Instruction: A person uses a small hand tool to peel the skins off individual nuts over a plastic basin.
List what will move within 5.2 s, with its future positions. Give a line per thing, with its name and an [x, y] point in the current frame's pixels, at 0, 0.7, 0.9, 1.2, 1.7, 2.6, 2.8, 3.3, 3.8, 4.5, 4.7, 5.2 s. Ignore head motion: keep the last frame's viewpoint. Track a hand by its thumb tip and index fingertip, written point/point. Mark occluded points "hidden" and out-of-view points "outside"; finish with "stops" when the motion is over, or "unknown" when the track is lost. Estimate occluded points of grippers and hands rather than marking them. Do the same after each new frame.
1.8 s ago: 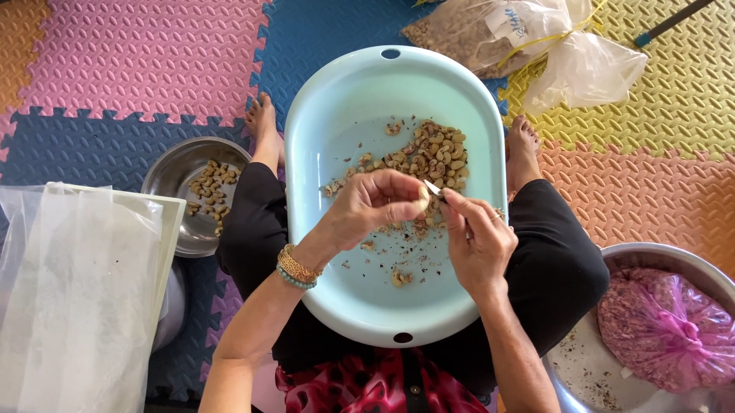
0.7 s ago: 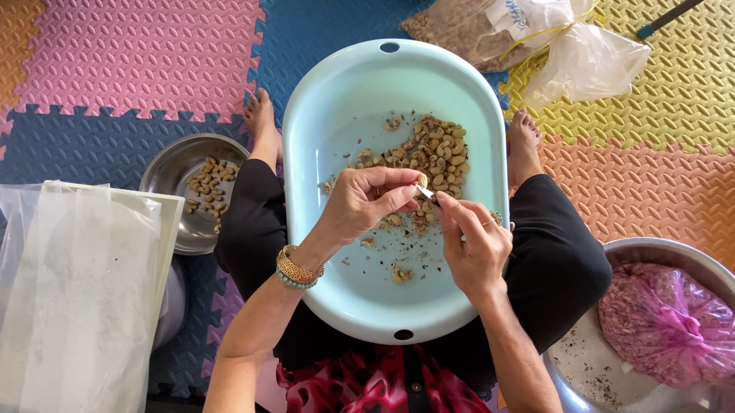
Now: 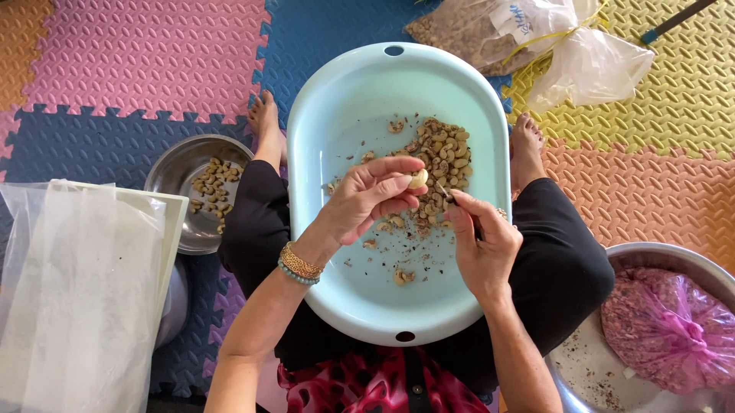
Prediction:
small black-handled peeling knife: [451, 200] [465, 197] [472, 201] [504, 197] [500, 199] [463, 198] [440, 205] [430, 210] [430, 211] [429, 209] [428, 208] [424, 214]
cashew nut: [418, 179] [434, 203] [426, 193] [206, 131] hidden hidden hidden hidden hidden hidden hidden hidden
left hand: [404, 178]/[417, 162] [424, 205]/[435, 196] [409, 193]/[421, 185] [208, 131]/[196, 124] [329, 170]/[338, 160] [413, 198]/[419, 179] [410, 209]/[416, 176] [410, 211]/[415, 179] [412, 211]/[417, 181] [412, 211]/[415, 181] [411, 210]/[414, 182] [406, 197]/[414, 185]
right hand: [456, 205]/[454, 192] [447, 200]/[444, 197] [459, 197]/[448, 194] [501, 193]/[478, 187] [497, 194]/[476, 187] [463, 202]/[443, 190] [442, 213]/[429, 198] [433, 215]/[424, 200] [433, 214]/[425, 202] [434, 214]/[427, 201] [433, 212]/[428, 199] [426, 225]/[425, 204]

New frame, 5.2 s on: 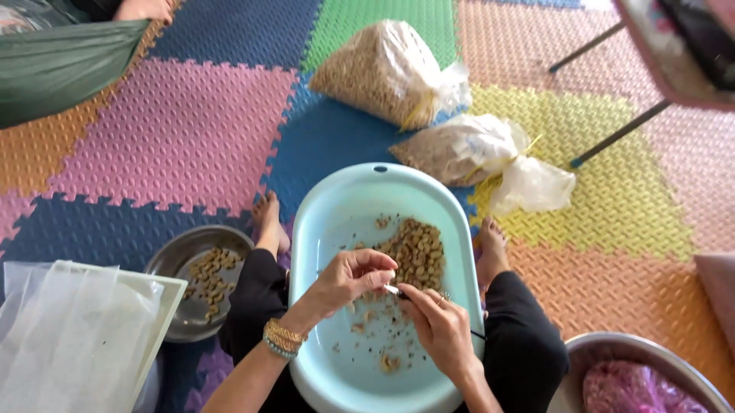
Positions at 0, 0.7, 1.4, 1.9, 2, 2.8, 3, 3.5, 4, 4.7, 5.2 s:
small black-handled peeling knife: [403, 295] [426, 276] [425, 272] [411, 272] [410, 273] [413, 270] [414, 270] [413, 270] [415, 271] [411, 269] [418, 265]
cashew nut: [389, 275] [407, 264] [399, 265] [395, 253] [395, 254] [396, 259] [396, 259] [397, 259] [398, 255] stops
left hand: [386, 279]/[394, 269] [391, 268]/[398, 257] [388, 277]/[401, 254] [388, 266]/[394, 244] [390, 268]/[395, 246] [392, 272]/[395, 251] [392, 273]/[395, 253] [391, 273]/[395, 253] [393, 268]/[397, 246] [397, 270]/[398, 249] [387, 257]/[396, 246]
right hand: [406, 306]/[404, 286] [409, 278]/[412, 262] [410, 276]/[410, 261] [416, 278]/[406, 264] [415, 278]/[403, 265] [421, 277]/[409, 266] [421, 276]/[410, 266] [420, 277]/[410, 270] [421, 277]/[411, 265] [415, 273]/[409, 263] [428, 274]/[416, 264]

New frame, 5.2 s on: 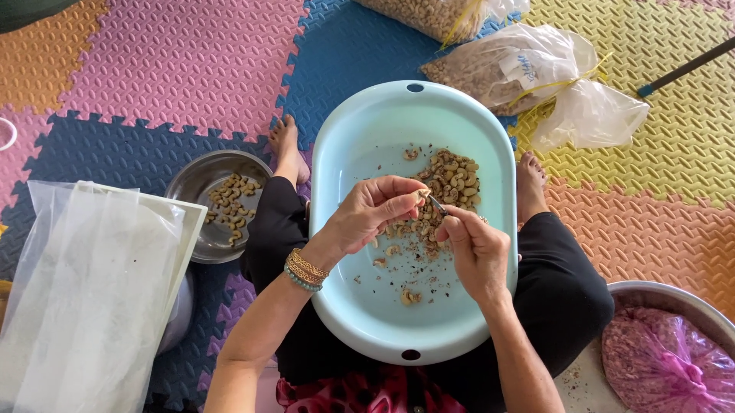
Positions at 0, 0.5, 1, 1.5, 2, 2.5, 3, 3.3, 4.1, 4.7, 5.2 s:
small black-handled peeling knife: [442, 210] [440, 211] [440, 213] [440, 211] [438, 215] [445, 215] [444, 213] [440, 213] [442, 213] [449, 204] [470, 205]
cashew nut: [421, 195] [424, 201] [424, 200] [425, 200] [423, 203] [423, 199] [425, 201] [425, 200] [422, 196] [422, 200] [314, 141]
left hand: [409, 199]/[420, 188] [412, 203]/[422, 191] [412, 204]/[422, 191] [414, 208]/[423, 191] [414, 211]/[422, 194] [410, 203]/[423, 190] [411, 203]/[424, 193] [412, 200]/[423, 192] [415, 207]/[419, 187] [412, 205]/[419, 190] [316, 148]/[307, 130]
right hand: [453, 220]/[440, 209] [448, 218]/[436, 210] [447, 219]/[436, 210] [448, 219]/[438, 209] [447, 221]/[438, 217] [454, 223]/[443, 211] [450, 219]/[441, 208] [446, 220]/[435, 214] [444, 215]/[442, 204] [453, 210]/[452, 201] [472, 212]/[465, 201]

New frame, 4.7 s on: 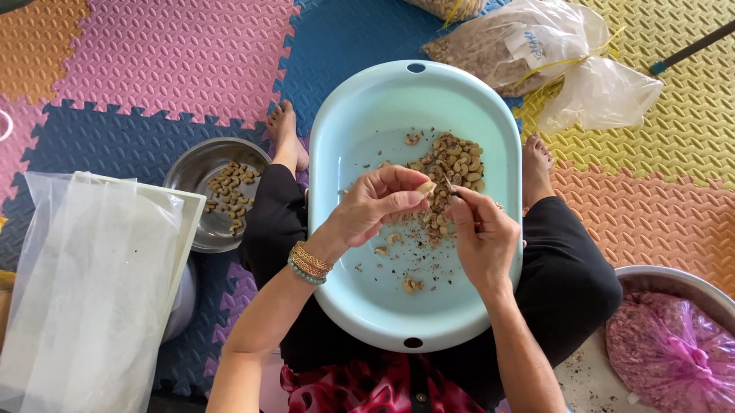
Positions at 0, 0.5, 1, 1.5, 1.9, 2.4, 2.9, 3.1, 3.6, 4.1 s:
small black-handled peeling knife: [454, 193] [475, 194] [478, 192] [475, 191] [471, 190] [462, 199] [454, 211] [454, 208] [451, 208] [469, 217]
cashew nut: [425, 189] [312, 129] hidden hidden hidden hidden hidden hidden hidden hidden
cashew nut: hidden hidden hidden hidden hidden [451, 193] [430, 203] [433, 202] [437, 209] [440, 219]
left hand: [415, 194]/[422, 179] [314, 136]/[304, 117] [288, 141]/[297, 128] [382, 184]/[377, 181] [379, 180]/[377, 178] [451, 197]/[453, 182] [430, 224]/[436, 191] [432, 221]/[437, 191] [438, 226]/[449, 195] [439, 235]/[450, 205]
right hand: [458, 200]/[456, 189] [477, 201]/[470, 190] [479, 199]/[472, 189] [477, 199]/[470, 189] [476, 200]/[469, 190] [448, 206]/[452, 192] [459, 220]/[450, 206] [459, 216]/[451, 203] [445, 217]/[443, 214] [449, 214]/[452, 211]

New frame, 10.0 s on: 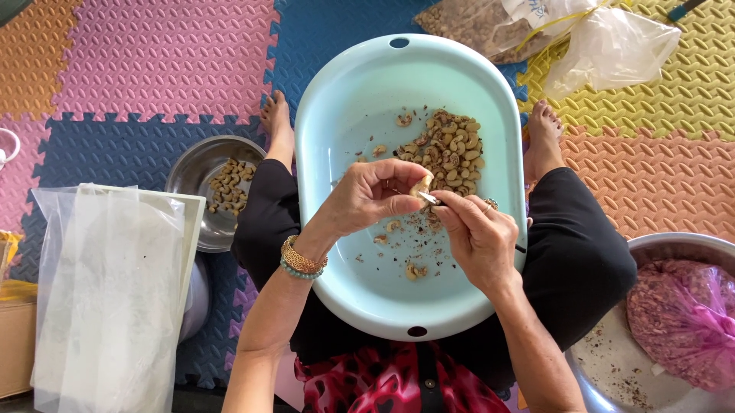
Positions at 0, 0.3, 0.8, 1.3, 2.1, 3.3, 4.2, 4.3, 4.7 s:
small black-handled peeling knife: [440, 203] [439, 202] [437, 195] [448, 193] [439, 193] [440, 195] [439, 187] [443, 186] [440, 192]
left hand: [419, 207]/[425, 178] [419, 207]/[424, 179] [419, 203]/[423, 180] [415, 192]/[423, 178] [412, 179]/[420, 167] [411, 185]/[416, 169] [410, 182]/[417, 171] [411, 184]/[418, 172] [409, 176]/[417, 167]
right hand: [444, 205]/[435, 194] [444, 205]/[435, 194] [444, 200]/[440, 187] [453, 197]/[444, 187] [445, 198]/[437, 185] [445, 200]/[435, 188] [445, 192]/[437, 178] [446, 191]/[440, 178] [442, 196]/[434, 184]

